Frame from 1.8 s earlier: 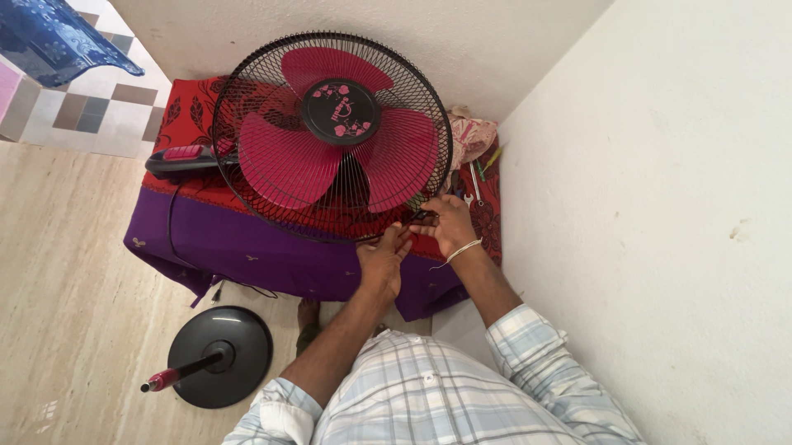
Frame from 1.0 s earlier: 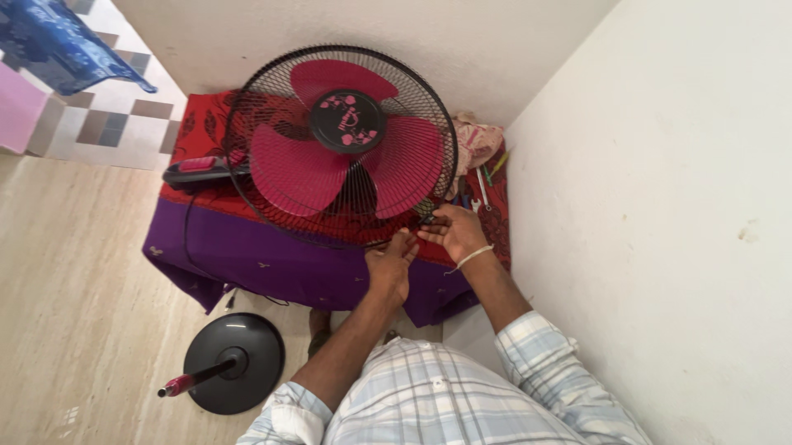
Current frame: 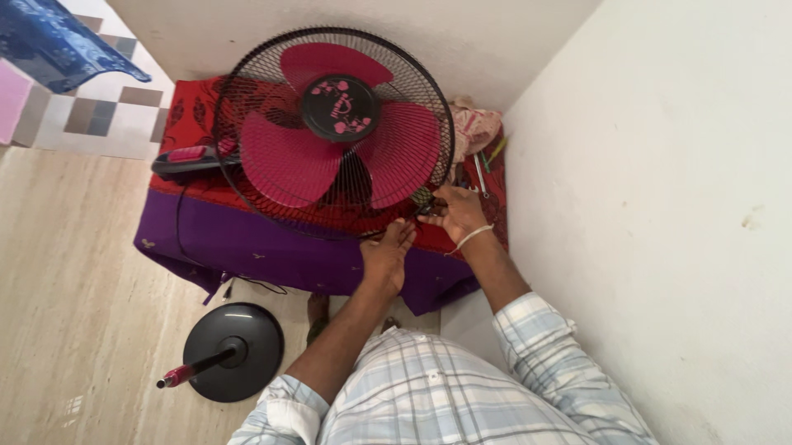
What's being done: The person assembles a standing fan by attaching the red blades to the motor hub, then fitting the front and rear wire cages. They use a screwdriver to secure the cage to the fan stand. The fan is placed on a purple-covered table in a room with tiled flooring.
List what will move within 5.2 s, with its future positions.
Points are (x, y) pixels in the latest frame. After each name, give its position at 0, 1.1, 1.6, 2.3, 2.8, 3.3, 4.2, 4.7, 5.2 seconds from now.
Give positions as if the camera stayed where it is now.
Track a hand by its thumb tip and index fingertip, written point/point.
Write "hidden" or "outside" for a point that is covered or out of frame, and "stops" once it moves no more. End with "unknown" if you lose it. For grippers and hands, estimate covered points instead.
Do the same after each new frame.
green-handled screwdriver: (485, 162) (485, 162) (485, 162) (485, 162) (485, 162) (485, 162) (485, 162) (485, 162) (481, 179)
black fan cage rim ring: (334, 133) (334, 131) (336, 133) (338, 130) (337, 128) (337, 118) (332, 112) (336, 116) (337, 115)
right hand: (438, 183)/(437, 191) (429, 196)/(431, 203) (433, 199)/(428, 209) (429, 203)/(426, 210) (451, 207)/(446, 209) (470, 215)/(474, 210) (477, 179)/(481, 160) (476, 173)/(480, 171) (479, 186)/(488, 184)

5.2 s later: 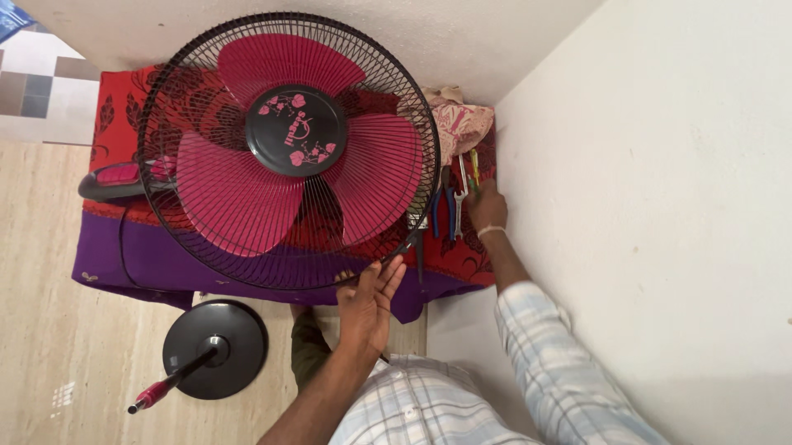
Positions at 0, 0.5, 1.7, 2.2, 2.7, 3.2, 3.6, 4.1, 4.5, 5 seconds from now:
green-handled screwdriver: (474, 185) (477, 216) (441, 218) (439, 216) (438, 216) (438, 217) (440, 215) stops
right hand: (472, 192)/(481, 189) (501, 209)/(491, 205) (465, 203)/(451, 204) (462, 202)/(449, 203) (460, 204)/(447, 202) (458, 204)/(445, 202) (461, 203)/(444, 196) (453, 196)/(453, 192) stops

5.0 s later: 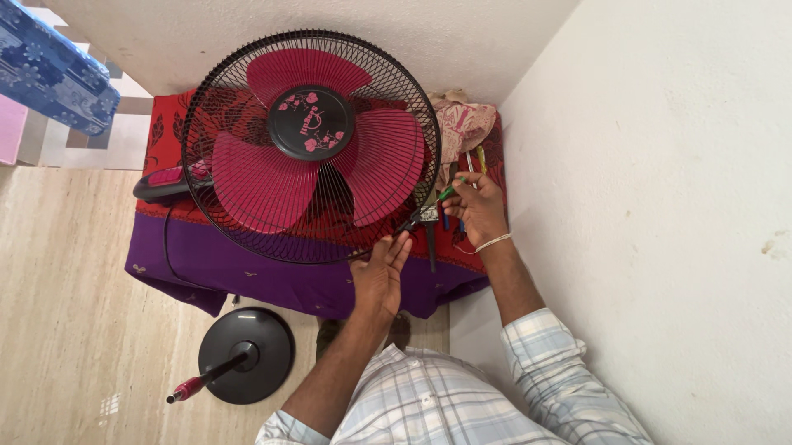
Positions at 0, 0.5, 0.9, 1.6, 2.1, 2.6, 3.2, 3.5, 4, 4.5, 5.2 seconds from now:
left hand: (388, 238)/(388, 246) (395, 234)/(395, 244) (396, 229)/(404, 233) stops

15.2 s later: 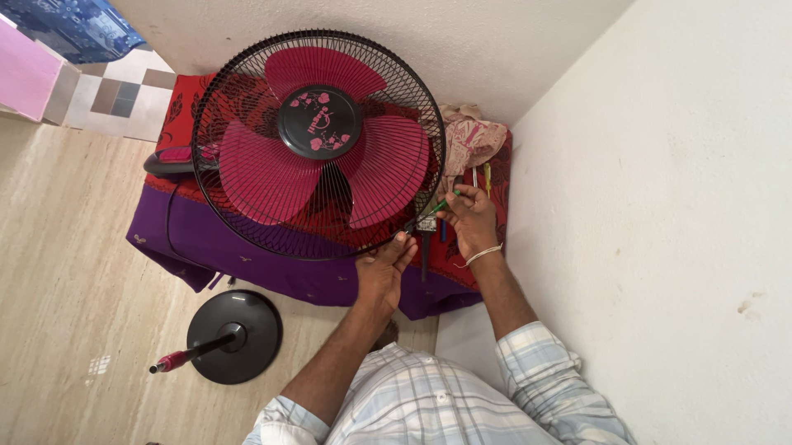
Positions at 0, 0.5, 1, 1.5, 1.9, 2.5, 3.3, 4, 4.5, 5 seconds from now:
green-handled screwdriver: (442, 205) (439, 206) (447, 204) (466, 211) (482, 228) stops
black fan cage rim ring: (318, 145) (318, 145) (323, 143) (318, 142) (333, 150) (317, 153) (320, 149) (321, 150) (325, 153) (323, 167)
left hand: (402, 236)/(399, 234) (402, 235)/(397, 233) (404, 236)/(403, 235) (376, 252)/(364, 248) (345, 251)/(341, 260) (333, 254)/(326, 262) (324, 253)/(327, 261) (305, 248)/(289, 252) (290, 243)/(266, 252) (283, 255)/(252, 249)
right hand: (449, 193)/(455, 187) (446, 194)/(454, 189) (452, 195)/(460, 183) (472, 205)/(478, 193) (443, 197)/(441, 208) (423, 202)/(432, 200) (422, 208)/(430, 193) (416, 214)/(428, 198) (410, 219)/(415, 214) (394, 239)/(406, 222)

